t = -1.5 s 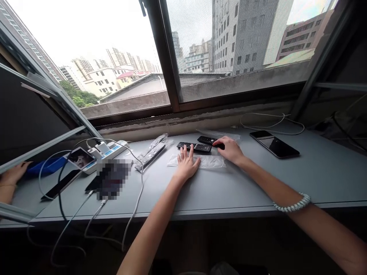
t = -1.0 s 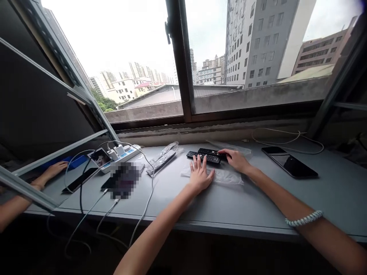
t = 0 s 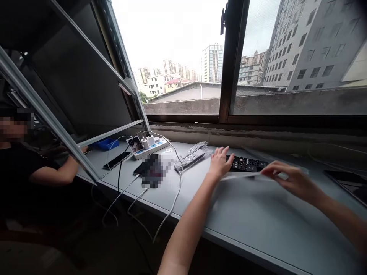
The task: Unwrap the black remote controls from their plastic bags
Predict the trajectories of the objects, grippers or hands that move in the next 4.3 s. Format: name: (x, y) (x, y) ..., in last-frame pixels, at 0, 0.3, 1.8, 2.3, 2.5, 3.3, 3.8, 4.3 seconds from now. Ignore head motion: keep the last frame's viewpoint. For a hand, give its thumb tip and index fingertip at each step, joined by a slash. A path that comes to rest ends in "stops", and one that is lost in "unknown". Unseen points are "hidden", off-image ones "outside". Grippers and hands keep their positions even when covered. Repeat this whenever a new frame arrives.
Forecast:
black remote control: (190, 162) (190, 162) (203, 158) (232, 169) (233, 169) (233, 172) (231, 172) (235, 164)
clear plastic bag: (247, 178) (287, 150) (278, 143) (287, 167) stops
clear plastic bag: (193, 160) (193, 160) (207, 153) (239, 167) (239, 167) (239, 172) (237, 171) (240, 164)
left hand: (234, 156)/(229, 148) (246, 170)/(240, 157) (218, 148)/(216, 137) (249, 170)/(254, 155) (252, 173)/(257, 158) (266, 181)/(251, 171) (256, 176)/(251, 168) (247, 171)/(248, 160)
right hand: (265, 173)/(262, 175) (324, 149)/(325, 146) (286, 160)/(279, 155) (266, 163)/(258, 164) (267, 162)/(256, 167) (262, 171)/(267, 179) (256, 173)/(256, 174) (263, 167)/(257, 164)

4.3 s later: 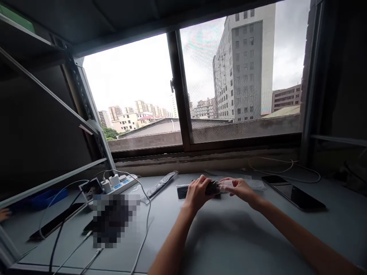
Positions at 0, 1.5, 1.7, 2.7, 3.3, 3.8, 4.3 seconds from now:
black remote control: (199, 189) (236, 175) (250, 181) (252, 195) (246, 202) (241, 208) (229, 187)
clear plastic bag: (205, 189) (201, 182) (199, 186) (201, 203) stops
left hand: (213, 194)/(211, 184) (198, 186)/(199, 179) (202, 187)/(203, 182) (214, 196)/(211, 181) unknown
right hand: (221, 188)/(218, 186) (256, 163)/(251, 166) (262, 164)/(256, 168) (250, 172)/(245, 180) unknown

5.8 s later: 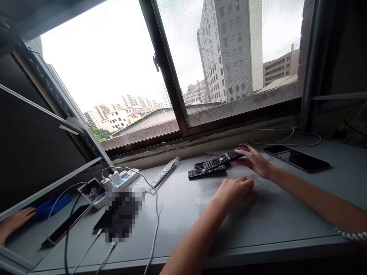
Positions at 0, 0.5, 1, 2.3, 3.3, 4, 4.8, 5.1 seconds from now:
black remote control: (215, 163) (217, 177) stops
black remote control: (164, 174) (164, 174) (164, 174) (164, 174) (164, 174) (164, 179) (172, 168) (174, 167)
clear plastic bag: (221, 196) (222, 204) (213, 208) (226, 159) (223, 160) (222, 160) (232, 153) (232, 153)
clear plastic bag: (166, 172) (166, 172) (166, 172) (166, 172) (166, 172) (165, 176) (174, 166) (176, 165)
left hand: (256, 195)/(251, 192) (271, 214)/(264, 203) (249, 193)/(248, 189) (225, 173)/(210, 162) (176, 177)/(168, 174) (180, 172)/(174, 167) (174, 174)/(166, 171) (172, 175)/(167, 170)
right hand: (236, 152)/(240, 146) (225, 182)/(222, 170) (227, 170)/(229, 171) (247, 156)/(244, 160) (239, 160)/(238, 160) (239, 162)/(237, 162) (237, 162)/(231, 163) (236, 162)/(230, 163)

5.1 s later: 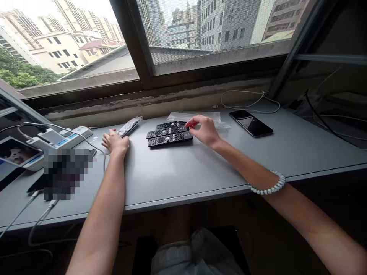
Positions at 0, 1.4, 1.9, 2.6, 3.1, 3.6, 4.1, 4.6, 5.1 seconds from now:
black remote control: (126, 130) (164, 135) (166, 133) (196, 112) (163, 154) (164, 151) (169, 154) stops
clear plastic bag: (128, 128) (171, 132) (174, 130) (158, 121) (150, 117) (159, 120) (170, 128) (178, 135) (180, 130)
left hand: (126, 139)/(118, 133) (172, 143)/(162, 133) (175, 142)/(167, 132) (142, 125)/(143, 123) (139, 127)/(144, 128) (147, 129)/(153, 135) (163, 134)/(171, 123) (169, 139)/(173, 126) (178, 143)/(172, 126)
right hand: (192, 129)/(185, 129) (189, 128)/(192, 125) (186, 124)/(184, 129) (211, 101)/(207, 102) (179, 126)/(179, 126) (183, 152)/(179, 142) (180, 143)/(182, 135) (192, 119)/(195, 116) (194, 123)/(197, 116)

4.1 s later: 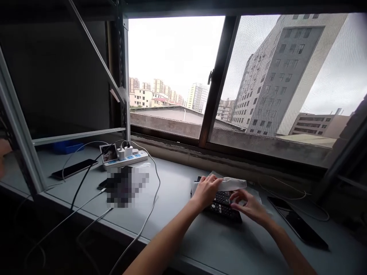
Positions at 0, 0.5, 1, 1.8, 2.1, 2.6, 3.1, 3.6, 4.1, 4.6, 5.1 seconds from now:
black remote control: (221, 199) (221, 199) (221, 199) (221, 199) (223, 187) (214, 189) (206, 188) (174, 174) (173, 173) stops
black remote control: (222, 193) (222, 193) (222, 193) (222, 193) (223, 182) (217, 183) (208, 179) (172, 168) stops
black remote control: (220, 205) (220, 205) (220, 205) (220, 205) (219, 193) (212, 195) (205, 193) (177, 179) (176, 178) stops
black remote control: (221, 212) (221, 212) (221, 212) (221, 212) (223, 204) (217, 204) (211, 199) (182, 182) (182, 180) (199, 163) (239, 188)
clear plastic bag: (224, 184) (227, 193) (229, 189) (239, 182) (237, 182) (236, 183) (237, 187) (238, 180) (217, 198) stops
left hand: (215, 186)/(224, 180) (218, 193)/(224, 183) (225, 200)/(222, 183) (233, 220)/(228, 185) (229, 221)/(227, 185) (227, 219)/(222, 186) (226, 210)/(214, 182) (198, 181)/(180, 168) (192, 181)/(187, 174) (200, 163)/(200, 154) (232, 191)/(240, 183)
right hand: (231, 203)/(230, 195) (246, 186)/(245, 183) (244, 190)/(245, 183) (250, 188)/(251, 184) (248, 192)/(245, 187) (245, 195)/(241, 192) (252, 197)/(247, 193) (253, 188)/(248, 185) (235, 213)/(230, 212) (236, 206)/(228, 188) (245, 182)/(237, 178)

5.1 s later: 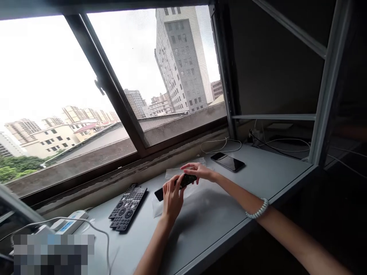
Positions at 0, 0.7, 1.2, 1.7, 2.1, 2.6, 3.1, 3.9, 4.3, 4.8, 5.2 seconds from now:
black remote control: (175, 186) (184, 166) (196, 165) (190, 167) (189, 165) (192, 158) (189, 157) (193, 162) (191, 169) (193, 169) (193, 172)
clear plastic bag: (172, 200) (172, 200) (147, 212) (151, 208) (153, 206) (153, 205) (155, 205) (145, 206) (149, 208) (149, 205) (151, 204)
left hand: (182, 185)/(183, 174) (198, 203)/(189, 191) (170, 194)/(173, 193) (174, 199)/(177, 197) (173, 197)/(175, 194) (173, 195)/(174, 196) (177, 191)/(176, 193) (166, 188)/(167, 190) (172, 190)/(172, 192) (168, 192)/(172, 185) (172, 193)/(174, 188)
right hand: (183, 172)/(181, 170) (193, 161)/(192, 164) (195, 167)/(192, 164) (192, 175)/(190, 167) (196, 171)/(194, 160) (201, 161)/(197, 153) (196, 162)/(194, 153) (195, 160)/(197, 159) (199, 158)/(198, 160) (202, 157)/(200, 159) (201, 159)/(199, 162)

